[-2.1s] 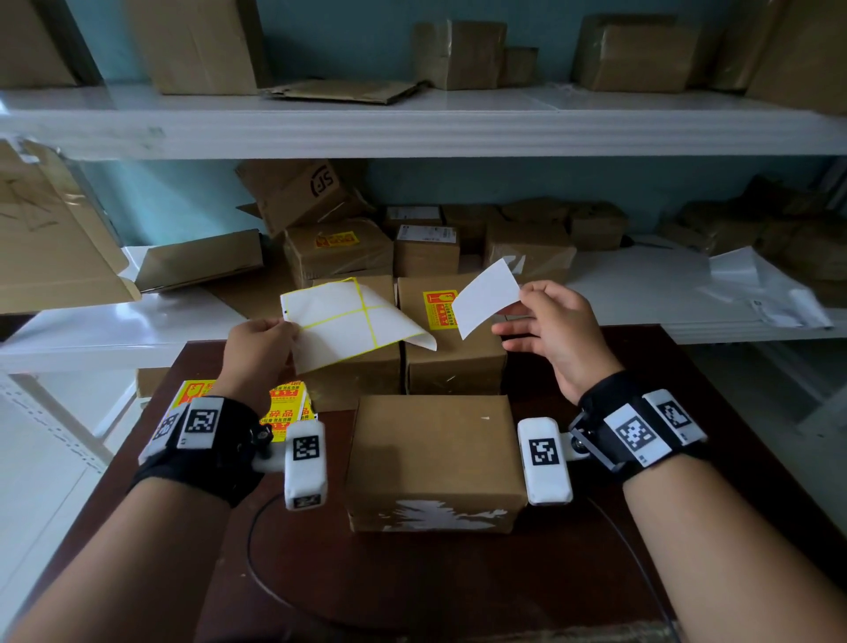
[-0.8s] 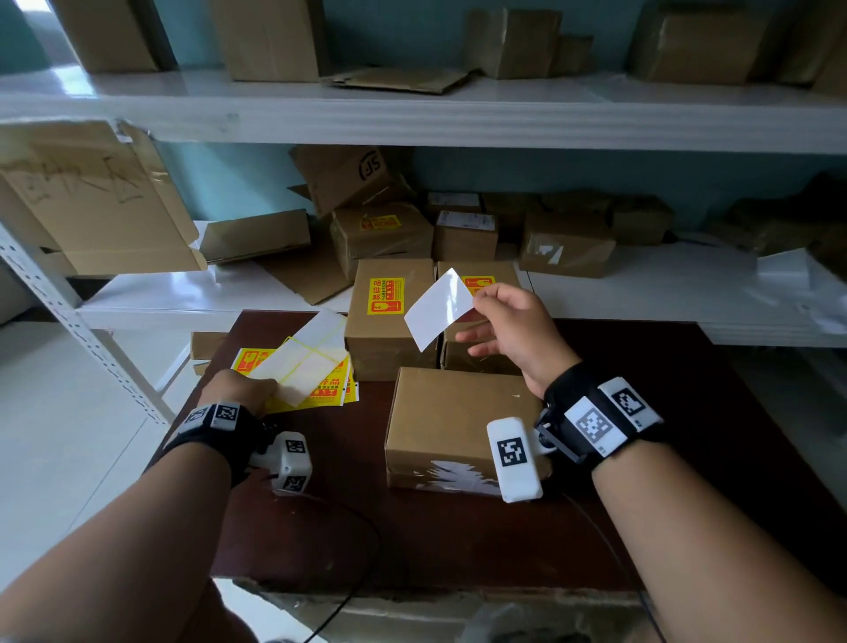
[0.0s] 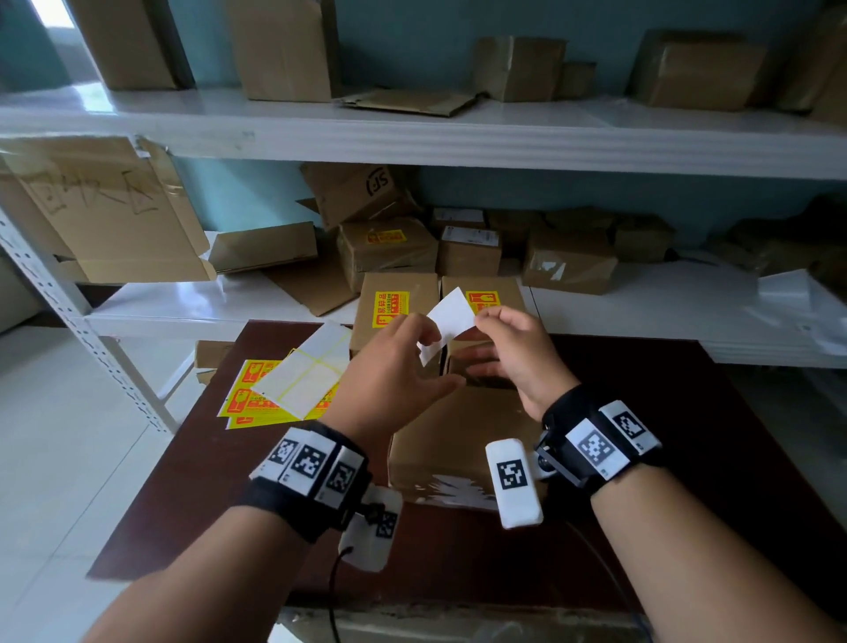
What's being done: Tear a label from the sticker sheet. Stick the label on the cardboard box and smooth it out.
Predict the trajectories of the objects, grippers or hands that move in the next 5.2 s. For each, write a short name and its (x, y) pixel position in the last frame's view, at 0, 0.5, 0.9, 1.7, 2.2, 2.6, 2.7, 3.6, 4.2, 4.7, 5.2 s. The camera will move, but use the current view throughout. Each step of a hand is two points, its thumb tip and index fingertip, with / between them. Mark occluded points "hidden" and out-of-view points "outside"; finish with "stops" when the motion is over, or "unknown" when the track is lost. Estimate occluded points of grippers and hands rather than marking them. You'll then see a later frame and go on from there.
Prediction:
yellow fragile label: (447, 322) (463, 318) (453, 320) (454, 372) (465, 404) (467, 415) (467, 417) stops
left hand: (459, 383)/(435, 344) (419, 342)/(427, 328) (413, 326)/(418, 309) (430, 357)/(427, 311) (439, 392)/(442, 364) (440, 403)/(449, 373) (442, 405)/(451, 375) (444, 414)/(453, 382) (444, 414)/(452, 384) (444, 411)/(452, 380) (440, 416)/(432, 377)
right hand: (476, 316)/(468, 322) (491, 314)/(483, 320) (514, 308)/(512, 306) (483, 354)/(486, 338) (495, 392)/(495, 373) (495, 408)/(494, 384) (495, 412)/(495, 386) (495, 420)/(494, 392) stops

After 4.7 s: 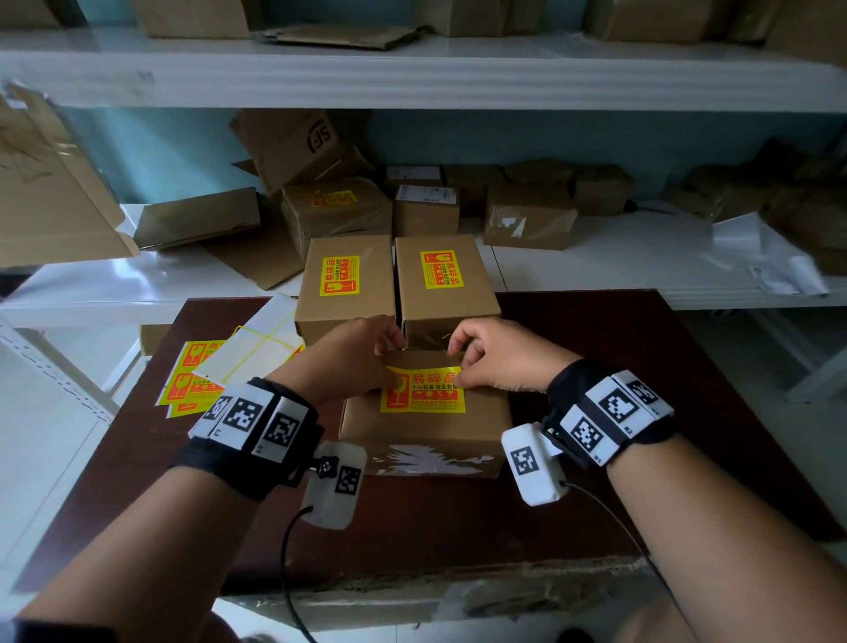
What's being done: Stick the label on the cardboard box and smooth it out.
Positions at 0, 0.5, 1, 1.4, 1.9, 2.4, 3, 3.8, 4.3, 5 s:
yellow fragile label: (423, 390) (424, 389) (423, 391) (422, 391) (447, 275) (432, 235) (461, 224) (472, 228) (478, 240) (484, 250)
cardboard box with torn white patch: (425, 414) (425, 414) (425, 414) (425, 414) (445, 274) (433, 228) (452, 213) (452, 220) (450, 231) (459, 238)
left hand: (399, 379)/(406, 346) (395, 384)/(385, 344) (382, 376)/(377, 339) (358, 358)/(339, 396) (370, 260)/(377, 245) (380, 244)/(348, 183) (402, 243)/(352, 183) (438, 259)/(351, 181) (443, 279)/(355, 194) (452, 284)/(364, 193)
right hand: (451, 385)/(446, 357) (451, 384)/(450, 356) (463, 380)/(458, 354) (484, 335)/(500, 357) (547, 238)/(520, 253) (463, 236)/(491, 212) (437, 234)/(560, 189) (442, 215)/(554, 188) (445, 220)/(547, 194) (502, 220)/(542, 210)

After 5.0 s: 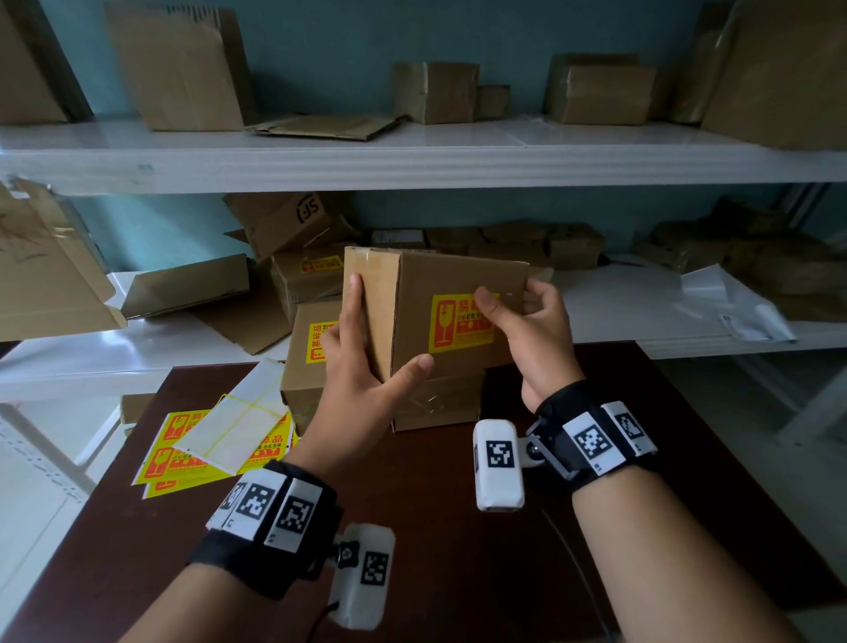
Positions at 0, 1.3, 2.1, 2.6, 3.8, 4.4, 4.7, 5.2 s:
yellow fragile label: (462, 321) (438, 299) (447, 305) (431, 298) (392, 316) (418, 357) (435, 428) (435, 459)
cardboard box with torn white patch: (437, 314) (425, 297) (430, 302) (421, 298) (401, 317) (425, 378) (442, 457) (442, 487)
left hand: (433, 357)/(347, 273) (395, 332)/(332, 276) (409, 334)/(335, 279) (389, 327)/(330, 276) (357, 310)/(344, 308) (351, 356)/(350, 366) (407, 539)/(380, 419) (389, 546)/(369, 423)
right hand: (478, 292)/(515, 278) (499, 285)/(511, 263) (479, 286)/(513, 265) (478, 288)/(513, 259) (433, 323)/(480, 274) (487, 346)/(487, 350) (494, 406)/(478, 427) (473, 426)/(495, 419)

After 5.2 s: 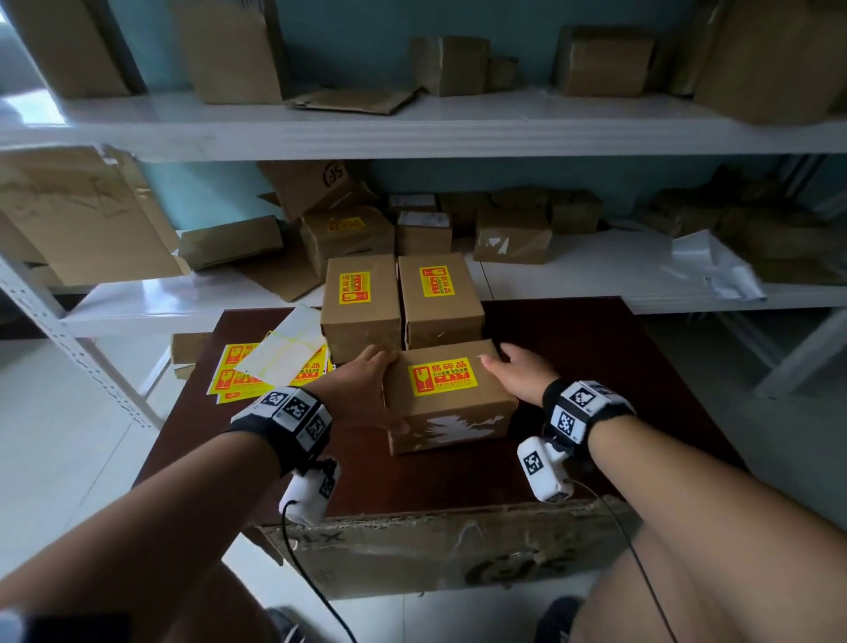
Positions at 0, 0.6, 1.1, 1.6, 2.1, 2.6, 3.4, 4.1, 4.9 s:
left hand: (407, 431)/(391, 350) (406, 435)/(391, 353) (405, 435)/(392, 352) (400, 430)/(395, 349) (404, 432)/(395, 354) (445, 452)/(472, 362) (435, 416)/(443, 346) (442, 420)/(454, 352) (430, 426)/(442, 347)
right hand: (472, 351)/(491, 351) (401, 410)/(409, 365) (459, 382)/(473, 347) (392, 403)/(401, 361) (442, 397)/(445, 354) (460, 436)/(476, 347) (470, 423)/(480, 344) stops

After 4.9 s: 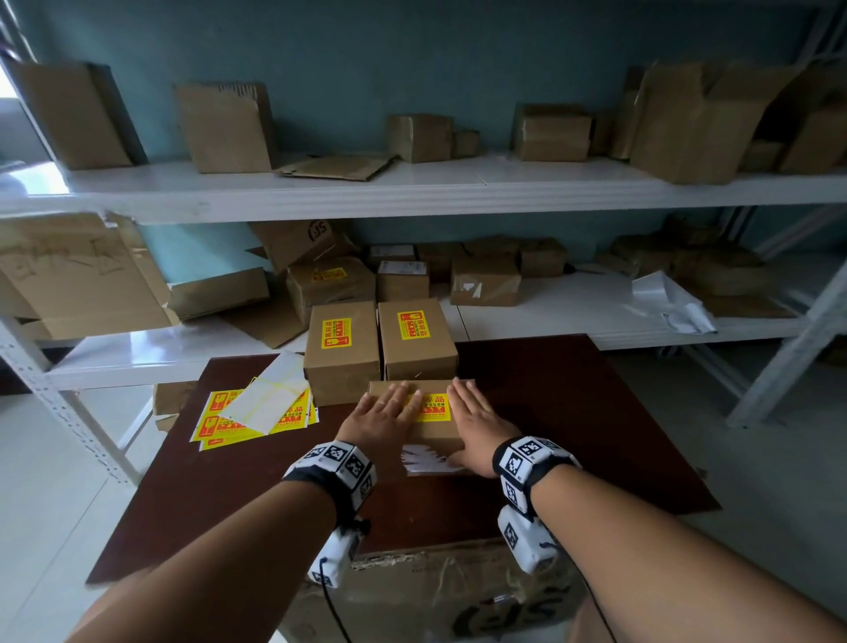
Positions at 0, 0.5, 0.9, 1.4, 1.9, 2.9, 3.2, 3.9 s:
yellow fragile label: (429, 407) (422, 408) (422, 408) (447, 400) (496, 346) (483, 326) (487, 330) (495, 335)
cardboard box with torn white patch: (423, 424) (420, 428) (419, 427) (445, 411) (490, 365) (487, 344) (490, 349) (497, 353)
left hand: (408, 462)/(418, 386) (408, 418)/(384, 367) (413, 425)/(381, 388) (412, 400)/(382, 362) (424, 320)/(432, 323) (321, 350)/(325, 349) (326, 349)/(333, 346) (326, 348)/(320, 352)
right hand: (448, 460)/(452, 383) (419, 427)/(439, 376) (431, 420)/(452, 386) (479, 403)/(481, 396) (529, 360)/(520, 373) (497, 321)/(519, 356) (509, 339)/(517, 362) (523, 339)/(538, 358)

